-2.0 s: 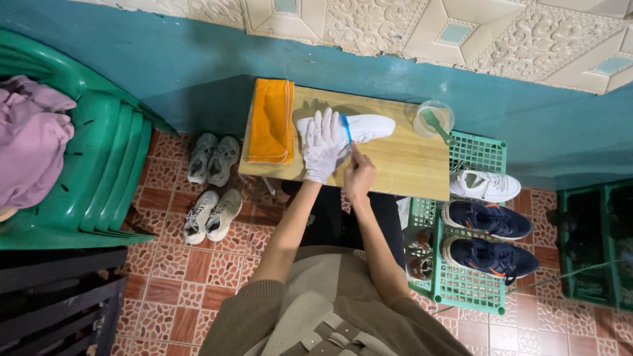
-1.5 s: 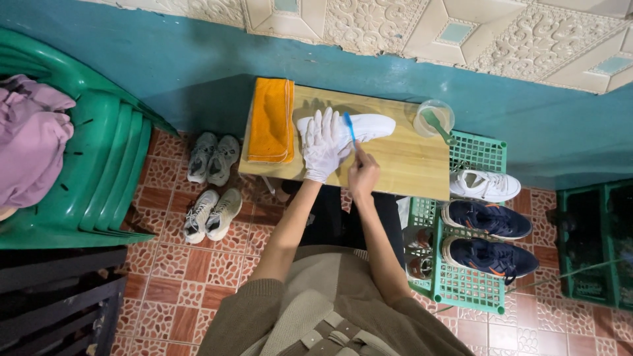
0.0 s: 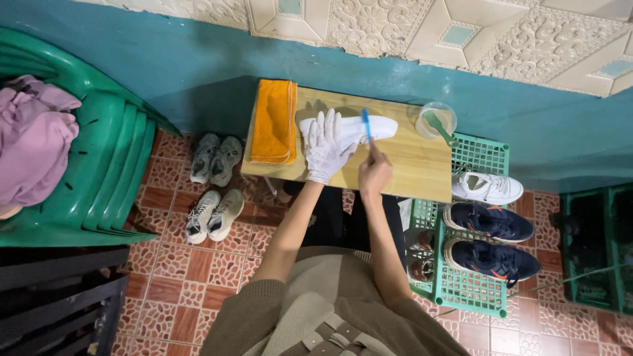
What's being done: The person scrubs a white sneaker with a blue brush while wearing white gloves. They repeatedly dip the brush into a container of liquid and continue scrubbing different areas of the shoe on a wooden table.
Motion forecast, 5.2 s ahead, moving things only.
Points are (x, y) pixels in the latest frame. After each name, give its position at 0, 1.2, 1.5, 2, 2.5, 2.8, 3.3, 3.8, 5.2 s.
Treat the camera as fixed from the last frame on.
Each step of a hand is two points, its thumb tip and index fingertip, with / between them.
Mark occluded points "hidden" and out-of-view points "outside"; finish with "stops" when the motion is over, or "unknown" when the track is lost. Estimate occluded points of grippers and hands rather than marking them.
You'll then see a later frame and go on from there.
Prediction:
blue toothbrush: (368, 130) (361, 132) (378, 130) (367, 127) (352, 132) (372, 127) (378, 127) (376, 127) (373, 130)
left hand: (354, 141)/(337, 112) (355, 141)/(338, 113) (354, 143)/(337, 114) (354, 143)/(337, 113) (337, 131)/(338, 113) (355, 142)/(337, 113) stops
right hand: (370, 153)/(369, 139) (364, 155)/(362, 143) (378, 154)/(377, 140) (368, 153)/(367, 139) (356, 155)/(353, 141) (374, 151)/(372, 139) stops

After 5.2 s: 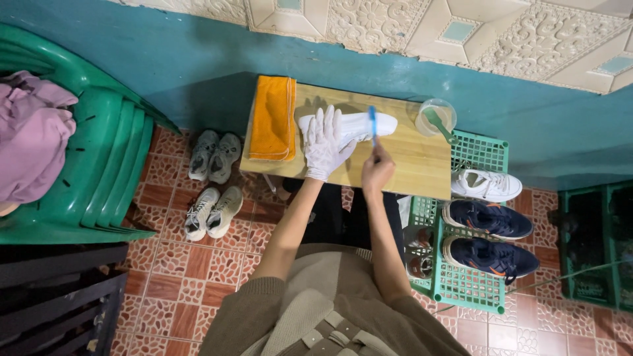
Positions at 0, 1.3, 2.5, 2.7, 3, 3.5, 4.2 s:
blue toothbrush: (374, 127) (387, 127) (396, 126) (376, 126) (396, 130) (405, 136) (395, 130)
left hand: (355, 139)/(337, 109) (354, 140)/(338, 109) (353, 139)/(336, 109) (353, 141)/(337, 111) (354, 142)/(337, 112) (382, 140)/(382, 105) (367, 135)/(370, 107)
right hand: (374, 150)/(374, 138) (383, 149)/(385, 136) (393, 148)/(396, 135) (375, 150)/(376, 137) (393, 153)/(396, 141) (399, 156)/(404, 147) (390, 153)/(397, 142)

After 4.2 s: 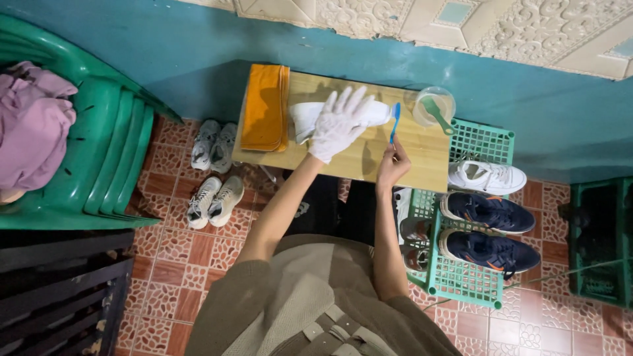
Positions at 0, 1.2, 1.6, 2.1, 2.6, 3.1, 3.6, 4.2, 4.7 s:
white sneaker: (340, 118) (348, 121) (347, 120) (347, 121) (353, 122) (347, 125) (353, 122) (364, 109) (364, 106)
blue toothbrush: (396, 122) (398, 114) (395, 117) (394, 119) (393, 121) (392, 122) (430, 120) (443, 115) (443, 114)
left hand: (365, 127)/(368, 98) (331, 109)/(336, 102) (342, 112)/(335, 112) (337, 91)/(331, 89) (347, 115)/(347, 104) (338, 111)/(336, 107) (341, 135)/(336, 106) (343, 105)/(342, 101) (355, 137)/(340, 91)
right hand: (391, 145)/(398, 135) (397, 138)/(401, 125) (395, 140)/(398, 128) (395, 141)/(397, 128) (393, 144)/(395, 132) (392, 145)/(394, 133) (425, 144)/(427, 131) (444, 133)/(444, 125) (443, 133)/(443, 126)

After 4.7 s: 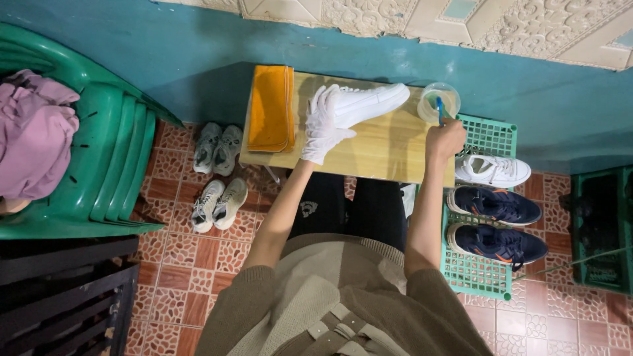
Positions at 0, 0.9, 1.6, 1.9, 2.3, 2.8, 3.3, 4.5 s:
blue toothbrush: (440, 111) (371, 114) (352, 112) (357, 110) (337, 112) (324, 120) (344, 109) (380, 100)
left hand: (354, 136)/(338, 91) (353, 133)/(333, 90) (347, 120)/(322, 88) (344, 129)/(316, 89) (342, 128)/(310, 88) (343, 129)/(310, 90) (341, 130)/(316, 88) (351, 123)/(337, 83)
right hand: (441, 129)/(441, 123) (377, 138)/(374, 130) (359, 135)/(354, 129) (364, 132)/(361, 125) (351, 135)/(344, 127) (338, 144)/(331, 134) (356, 133)/(350, 123) (381, 125)/(378, 113)

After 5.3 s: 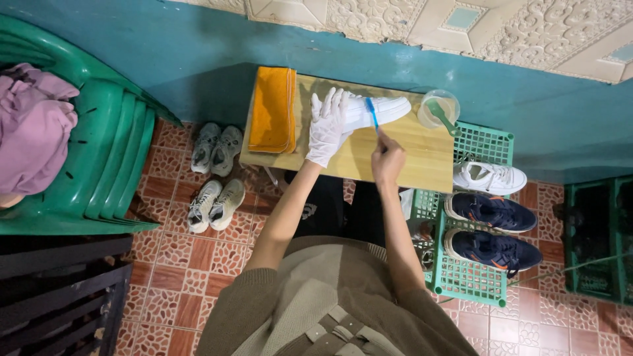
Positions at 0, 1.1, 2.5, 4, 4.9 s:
blue toothbrush: (374, 116) (392, 115) (395, 117) (392, 113) (407, 110)
right hand: (380, 140)/(376, 129) (393, 140)/(392, 128) (395, 142)/(394, 131) (390, 138)/(389, 126) (405, 134)/(404, 123)

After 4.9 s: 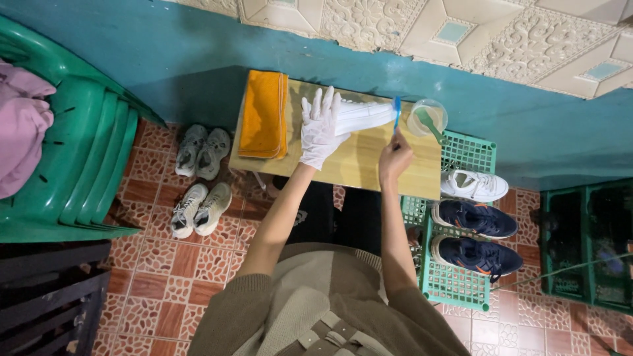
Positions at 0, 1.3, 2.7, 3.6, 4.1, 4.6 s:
blue toothbrush: (398, 116) (388, 117) (378, 123) (364, 121) (361, 118) (348, 118)
left hand: (349, 135)/(338, 95) (347, 137)/(338, 99) (351, 141)/(334, 97) (353, 136)/(329, 98) (350, 135)/(323, 90) (347, 136)/(321, 90)
right hand: (395, 139)/(395, 128) (389, 141)/(388, 130) (379, 146)/(378, 136) (366, 144)/(364, 134) (361, 142)/(359, 131) (351, 141)/(349, 133)

